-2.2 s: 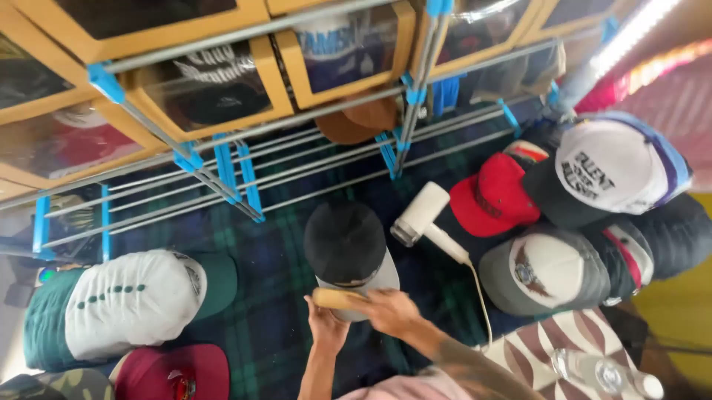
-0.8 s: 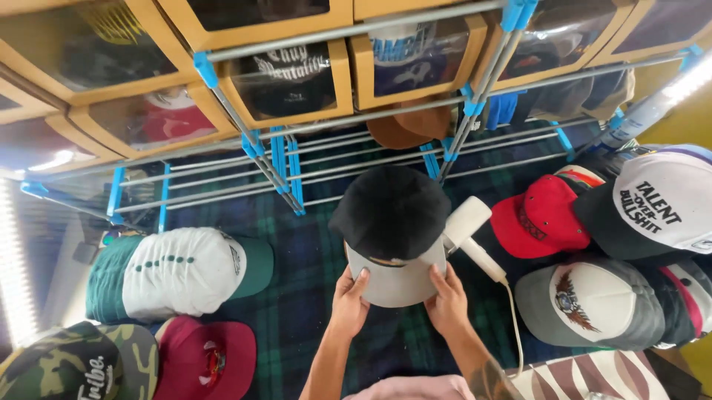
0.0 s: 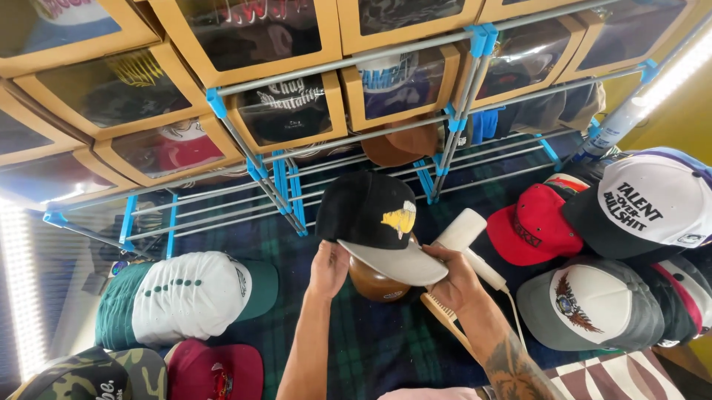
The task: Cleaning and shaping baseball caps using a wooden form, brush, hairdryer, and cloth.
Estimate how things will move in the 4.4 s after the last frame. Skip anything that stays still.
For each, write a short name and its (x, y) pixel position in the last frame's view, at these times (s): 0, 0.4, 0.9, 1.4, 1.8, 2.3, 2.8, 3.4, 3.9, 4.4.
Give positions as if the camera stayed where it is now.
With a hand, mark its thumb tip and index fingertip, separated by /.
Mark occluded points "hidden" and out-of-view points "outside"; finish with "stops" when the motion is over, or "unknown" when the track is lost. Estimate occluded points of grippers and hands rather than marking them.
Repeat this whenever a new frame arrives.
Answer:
black cap with grey brim and yellow fish logo: (376, 228) (380, 217) (384, 228) (402, 244) (395, 249) (389, 276) (387, 261) (386, 266) (365, 253) (381, 260)
left hand: (325, 233)/(353, 226) (377, 244)/(372, 236) (369, 245)/(358, 241) (386, 248)/(382, 236) (433, 318)/(411, 265) (355, 270)/(366, 270) (316, 282)/(359, 276) (321, 245)/(332, 241) (338, 280)/(357, 286) (317, 284)/(340, 270)
right hand: (419, 244)/(420, 247) (410, 255)/(397, 257) (436, 241)/(398, 271) (424, 271)/(410, 274) (447, 234)/(435, 231) (440, 229)/(431, 221) (440, 234)/(440, 240) (404, 310)/(408, 286) (435, 255)/(419, 248) (428, 246)/(426, 255)

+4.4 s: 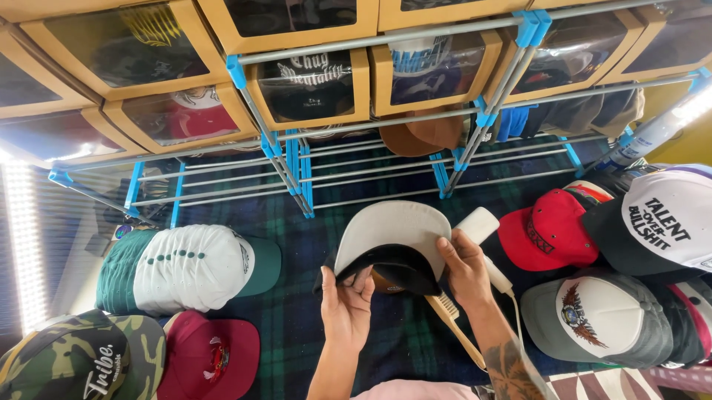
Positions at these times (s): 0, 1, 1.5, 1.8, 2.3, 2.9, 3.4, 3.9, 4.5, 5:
black cap with grey brim and yellow fish logo: (389, 250) (352, 219) (375, 154) (422, 147) (406, 137) stops
camouflage Tribe cap: (89, 358) (89, 358) (89, 358) (89, 358) (89, 358) (89, 358) (109, 365) (73, 372) (306, 200) (389, 226)
left hand: (324, 268)/(348, 257) (329, 246)/(325, 234) (347, 146)/(340, 144) (390, 133)/(382, 129) (378, 153)/(364, 149) (137, 359)/(126, 360) (148, 389)/(150, 399) outside (279, 241)/(286, 231) (367, 242)/(364, 226)
right hand: (441, 241)/(438, 250) (394, 217)/(399, 198) (399, 129)/(403, 125) (458, 130)/(464, 117) (431, 171)/(441, 152) (193, 272)/(193, 267) (157, 331)/(172, 316) (136, 322)/(135, 311) (373, 191)/(361, 199) (435, 267)/(434, 263)

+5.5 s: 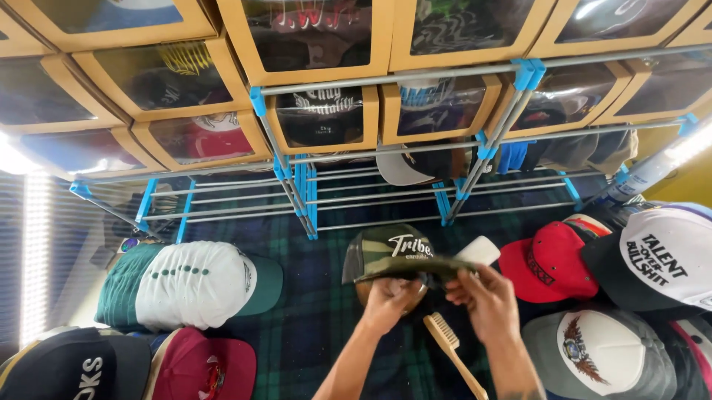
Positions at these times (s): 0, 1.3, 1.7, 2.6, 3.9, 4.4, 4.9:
camouflage Tribe cap: (400, 256) (518, 313) (464, 289) (414, 248) (399, 282) (393, 286) (392, 289)
white hairdryer-style steamer: (478, 253) (478, 253) (478, 253) (478, 253) (474, 261) (477, 277) (463, 231)
left hand: (420, 282)/(413, 290) (473, 324)/(492, 313) (435, 290)/(452, 284) (353, 200)/(376, 206) (352, 249)/(368, 242) (363, 318)/(367, 326) (362, 321)/(373, 330)
right hand: (461, 274)/(457, 267) (418, 256)/(414, 266) (440, 244)/(435, 252) (460, 265)/(455, 278) (451, 282)/(470, 267) (476, 301)/(486, 292) (463, 268)/(468, 272)

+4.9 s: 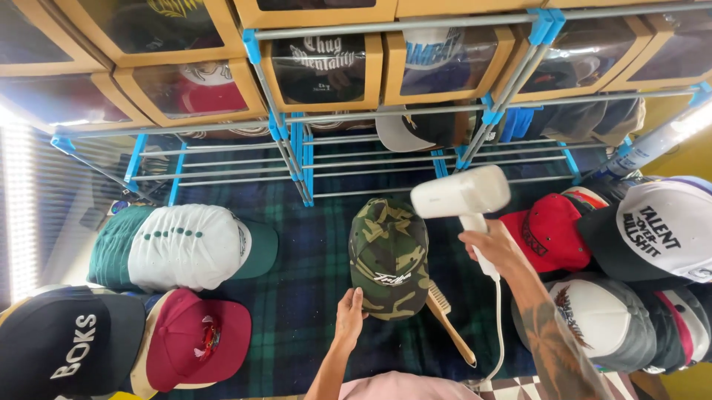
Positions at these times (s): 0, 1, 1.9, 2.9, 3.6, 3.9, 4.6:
wooden brush: (449, 321) (449, 321) (449, 321) (449, 321) (449, 321) (449, 321) (461, 290)
white hairdryer-style steamer: (464, 200) (491, 244) (507, 236) (482, 232) (505, 231) (468, 228) (452, 224)
left hand: (358, 288)/(368, 296) (348, 288)/(366, 287) (357, 291)/(370, 296) (356, 294)/(369, 299) (358, 290)/(366, 305) (356, 292)/(366, 305) (350, 262)/(341, 251)
right hand: (461, 238)/(466, 241) (482, 279)/(492, 297) (485, 281)/(489, 293) (460, 284)/(458, 276) (484, 272)/(491, 275) (461, 259)/(478, 259) (457, 307)/(460, 305)

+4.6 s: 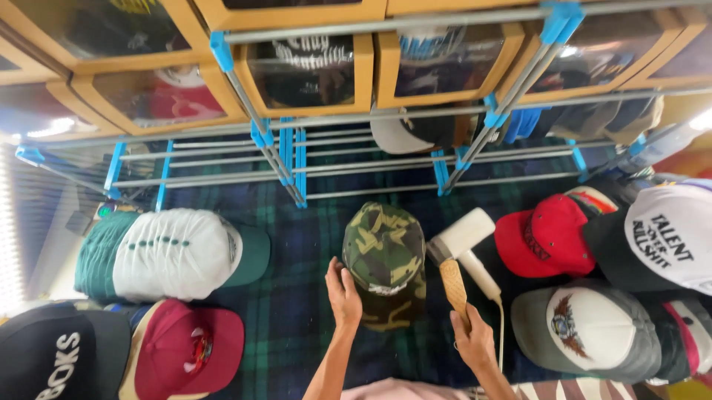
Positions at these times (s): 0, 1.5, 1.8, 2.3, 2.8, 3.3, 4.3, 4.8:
wooden brush: (458, 302) (384, 198) (328, 249) (394, 220) (354, 209) (370, 296) (432, 306) (448, 312)
left hand: (342, 270)/(334, 258) (338, 258)/(341, 242) (338, 261)/(341, 250) (349, 274)/(345, 262) (350, 282)/(347, 277) (328, 289)/(348, 285) (347, 284)/(359, 280) (347, 286)/(364, 284)
right hand: (454, 315)/(458, 311) (391, 206)/(398, 198) (332, 241)/(341, 234) (405, 231)/(404, 212) (365, 218)/(375, 213) (391, 303)/(372, 283) (432, 318)/(444, 331) (446, 321)/(453, 339)

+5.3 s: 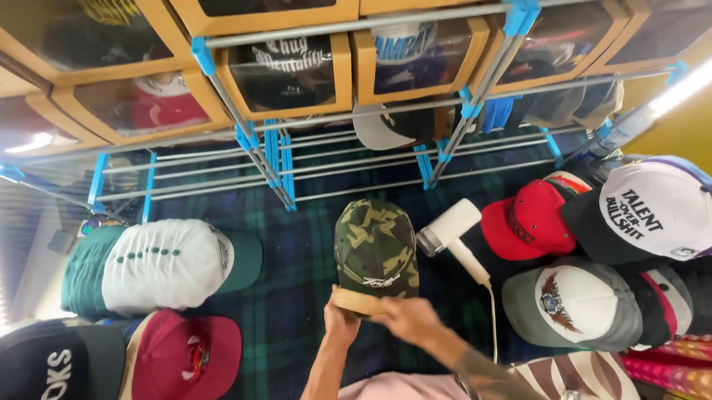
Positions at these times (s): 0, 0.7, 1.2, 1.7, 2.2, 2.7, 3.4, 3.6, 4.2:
wooden brush: (369, 304) (381, 252) (440, 265) (420, 293) (392, 211) (382, 238) (399, 207) (424, 245) (434, 281)
left hand: (335, 284)/(353, 277) (350, 281)/(355, 274) (349, 281)/(354, 277) (349, 280)/(353, 273) (351, 282)/(357, 277) (350, 280)/(355, 274) (336, 266)/(331, 251) (333, 267)/(327, 252) (340, 276)/(334, 268)
right hand: (370, 319)/(387, 312) (393, 258)/(400, 256) (443, 276)/(440, 289) (424, 298)/(418, 318) (397, 221)/(408, 216) (391, 244)/(393, 233) (400, 210)/(414, 227) (426, 260)/(428, 268) (438, 287)/(444, 301)

